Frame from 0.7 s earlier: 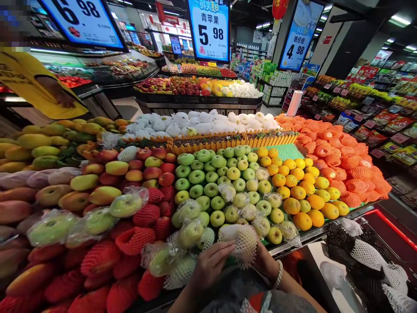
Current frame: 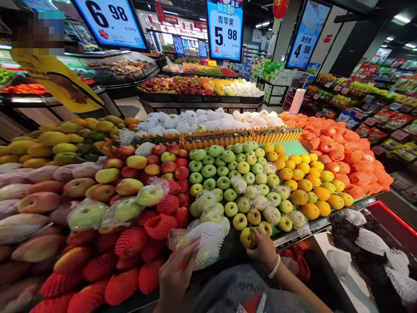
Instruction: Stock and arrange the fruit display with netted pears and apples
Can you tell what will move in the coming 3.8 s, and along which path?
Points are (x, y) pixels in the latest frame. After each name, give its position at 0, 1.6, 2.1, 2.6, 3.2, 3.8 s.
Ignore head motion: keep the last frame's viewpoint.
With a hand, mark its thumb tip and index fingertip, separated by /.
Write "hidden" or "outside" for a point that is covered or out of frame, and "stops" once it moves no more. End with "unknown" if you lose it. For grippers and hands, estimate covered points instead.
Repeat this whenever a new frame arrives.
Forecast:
white foam net sleeve: (206, 242) hidden (382, 231) (382, 231) hidden hidden
pale green apple in plastic wrap: (211, 217) (211, 217) (211, 217) (214, 217) (224, 221) (233, 199)
left hand: (196, 248)/(200, 243) (255, 225)/(254, 221) (255, 224)/(253, 220) (226, 209)/(212, 200) (234, 222)/(213, 207) (238, 202)/(232, 191)

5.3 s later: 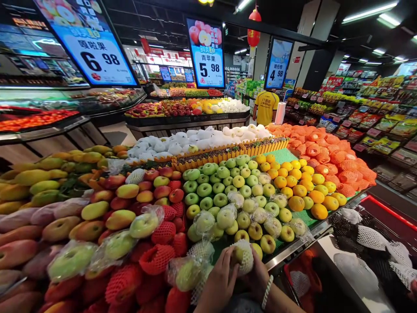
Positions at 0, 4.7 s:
green apple in plastic wrap: (242, 257) (203, 223)
green apple in loose plastic wrap: (186, 274) (197, 274)
left hand: (231, 264)/(237, 249) (193, 256)/(206, 260)
right hand: (249, 245)/(236, 247) (228, 257)/(222, 239)

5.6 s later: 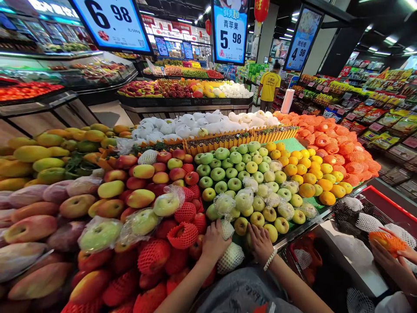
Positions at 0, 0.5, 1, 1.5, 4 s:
green apple in plastic wrap: (225, 230) (237, 242) (246, 246) (231, 242) (220, 231)
white foam net sleeve: (225, 229) (237, 238) (243, 237) (257, 231) hidden
pale green apple in plastic wrap: (230, 258) hidden hidden hidden (238, 255)
left hand: (226, 236)/(219, 222) (228, 239)/(228, 238) (229, 248)/(238, 235) (239, 254)/(226, 232) (235, 273)/(233, 243)
right hand: (254, 249)/(247, 226) (239, 244)/(233, 231) (254, 227)/(243, 230) (263, 220)/(260, 225) (231, 276)/(233, 248)

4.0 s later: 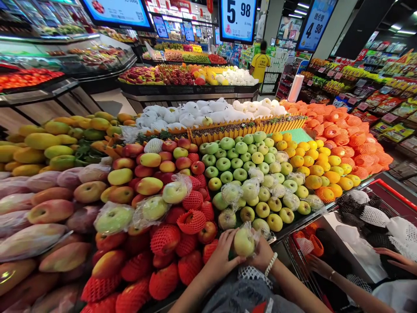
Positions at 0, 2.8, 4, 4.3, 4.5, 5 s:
pale green apple in plastic wrap: (245, 242) hidden (254, 233) stops
small yellow-green apple: (304, 208) (304, 208) (304, 206) (300, 207) (316, 203) (332, 207)
left hand: (242, 257)/(240, 230) (274, 221)/(277, 218) (298, 203)/(290, 197) (294, 207)/(285, 195) (295, 209)/(287, 194) (306, 204)/(300, 199)
right hand: (239, 260)/(239, 235) (364, 221)/(380, 221) (308, 207)/(307, 198) (300, 216)/(300, 203) (312, 207)/(317, 198) (325, 207)/(335, 202)

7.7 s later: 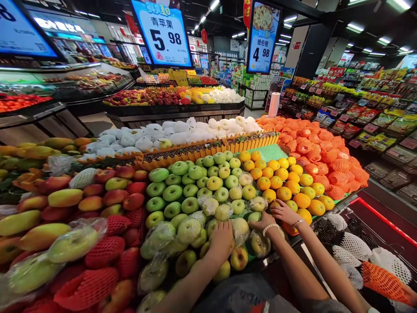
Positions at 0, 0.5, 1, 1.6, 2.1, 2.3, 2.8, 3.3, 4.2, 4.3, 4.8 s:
pale green apple in plastic wrap: (189, 230) (189, 230) (189, 230) (189, 230) (189, 230) (189, 230) (189, 230) (192, 226) (224, 220) (229, 228) (256, 219)
yellow-green apple: (214, 245) (216, 242) (217, 239) (217, 237) (243, 236) (248, 241) (247, 238) stops
left hand: (230, 246)/(233, 224) (258, 224)/(250, 213) (254, 226)/(254, 224) (219, 244)/(220, 228) (243, 244)/(244, 229) (249, 254)/(254, 238) (241, 245)/(252, 236) (197, 234)/(190, 215) (217, 236)/(221, 213) (224, 238)/(231, 215) (225, 234)/(229, 217)
right hand: (274, 215)/(271, 219) (277, 209)/(274, 206) (265, 201)/(273, 198) (239, 243)/(236, 216) (248, 235)/(243, 223) (250, 228)/(247, 223) (241, 222)/(241, 220) (242, 250)/(243, 231) (229, 247)/(236, 214) (225, 252)/(232, 211) (256, 231)/(253, 211)

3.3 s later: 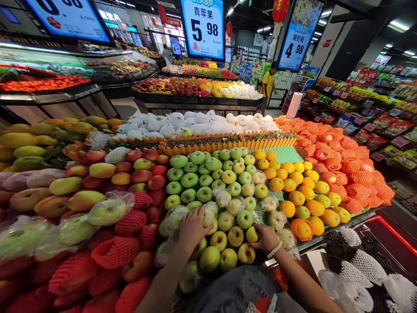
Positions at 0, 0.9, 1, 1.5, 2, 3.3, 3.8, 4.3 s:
pale green apple in plastic wrap: (207, 215) (237, 214) (242, 223) (266, 219) (262, 215) (263, 216) (265, 214) (257, 229)
left hand: (210, 223)/(205, 204) (229, 228)/(234, 207) (235, 232)/(244, 211) (238, 228)/(243, 213) (218, 221)/(220, 208) (184, 222)/(181, 206) (188, 220)/(182, 204) (255, 242)/(253, 215)
right hand: (250, 247)/(252, 228) (239, 241)/(248, 210) (236, 245)/(246, 207) (265, 231)/(264, 210) (267, 220)/(257, 207) (265, 226)/(260, 208) (266, 221)/(266, 201) (268, 222)/(256, 217)

